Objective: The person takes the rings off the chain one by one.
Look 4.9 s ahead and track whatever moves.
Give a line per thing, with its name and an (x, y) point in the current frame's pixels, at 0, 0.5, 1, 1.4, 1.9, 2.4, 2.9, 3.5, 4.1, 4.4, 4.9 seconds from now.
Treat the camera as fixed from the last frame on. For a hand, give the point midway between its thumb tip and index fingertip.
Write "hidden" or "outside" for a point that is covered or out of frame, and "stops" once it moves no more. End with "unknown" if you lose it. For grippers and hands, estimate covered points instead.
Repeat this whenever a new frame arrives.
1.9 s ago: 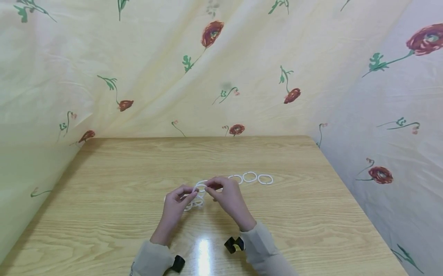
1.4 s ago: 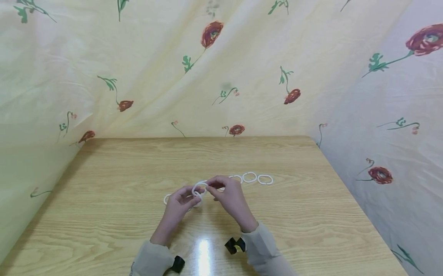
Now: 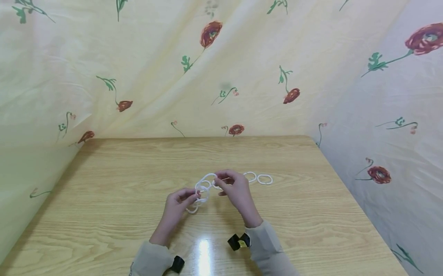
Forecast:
white plastic ring: (208, 181) (207, 181) (204, 183) (203, 185) (204, 185) (205, 186) (205, 183) (206, 177) (210, 173) (213, 171) (227, 165)
right hand: (222, 178) (220, 181) (216, 184) (215, 185) (214, 184) (215, 184) (216, 183) (219, 180) (223, 177) (227, 175) (239, 170)

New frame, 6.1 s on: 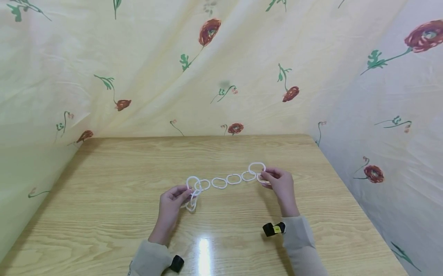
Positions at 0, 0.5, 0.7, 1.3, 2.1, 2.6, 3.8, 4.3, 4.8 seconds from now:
white plastic ring: (257, 169) (257, 177) (259, 181) (262, 186) stops
white plastic ring: (193, 184) (193, 184) (193, 184) (193, 184) (194, 184) (194, 184) (197, 186) (201, 191) (204, 194)
left hand: (197, 190) (197, 190) (197, 190) (197, 190) (198, 190) (198, 190) (200, 191) (205, 194) (206, 196)
right hand: (269, 172) (270, 179) (272, 183) (275, 188) (281, 190) (281, 185) (259, 184) (245, 187) (230, 191)

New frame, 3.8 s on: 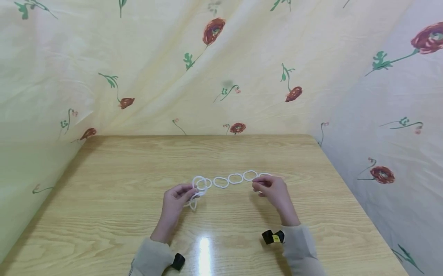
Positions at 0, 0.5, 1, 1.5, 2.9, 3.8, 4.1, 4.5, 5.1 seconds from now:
chain of white plastic rings: (197, 195) (200, 198) (201, 201) (202, 205) (207, 200) (206, 202) (204, 206) (203, 211) (203, 213)
white plastic ring: (199, 185) (204, 190) (206, 193) (210, 196) (213, 193) (217, 188) (219, 189) (218, 193) (214, 199)
left hand: (203, 189) (207, 193) (208, 195) (211, 196) (215, 202) (214, 207) (211, 207) (210, 208) (210, 211)
right hand: (261, 183) (247, 186) (232, 190) (225, 193) (226, 194) (232, 191) (233, 195) (232, 200) (228, 205)

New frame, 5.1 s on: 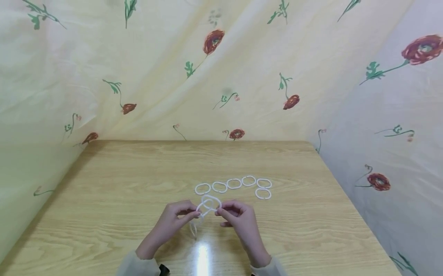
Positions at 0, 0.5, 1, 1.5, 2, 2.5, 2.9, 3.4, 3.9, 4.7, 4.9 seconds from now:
white plastic ring: (212, 203) (211, 204) (208, 204) (207, 203) (207, 202) (208, 202) (209, 201) (215, 197) (229, 190) (243, 188) (244, 190)
right hand: (225, 209) (223, 210) (221, 211) (220, 210) (220, 210) (220, 210) (221, 209) (228, 204) (242, 194) (258, 191) (258, 190)

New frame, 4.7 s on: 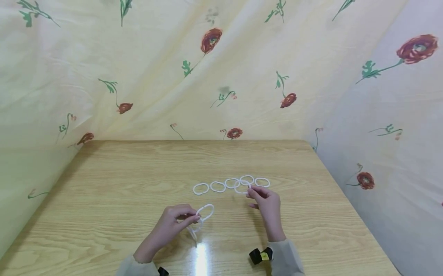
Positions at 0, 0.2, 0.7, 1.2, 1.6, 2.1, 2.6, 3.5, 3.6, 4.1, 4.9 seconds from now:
white plastic ring: (205, 212) (205, 212) (206, 213) (206, 213) (206, 213) (206, 212) (205, 213) (206, 212) (206, 212) (205, 210) (209, 204)
right hand: (257, 189) (256, 189) (255, 192) (259, 194) (260, 194) (261, 193) (259, 190) (230, 205) (225, 209) (219, 210) (223, 203)

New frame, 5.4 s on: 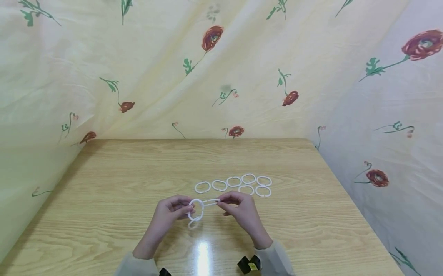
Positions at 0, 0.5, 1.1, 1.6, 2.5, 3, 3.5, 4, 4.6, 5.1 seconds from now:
white plastic ring: (210, 202) (209, 204) (206, 207) (207, 207) (209, 205) (218, 200) (226, 196) stops
right hand: (224, 202) (223, 205) (219, 209) (219, 210) (222, 207) (232, 200) (240, 196) (243, 197) (244, 196) (245, 195)

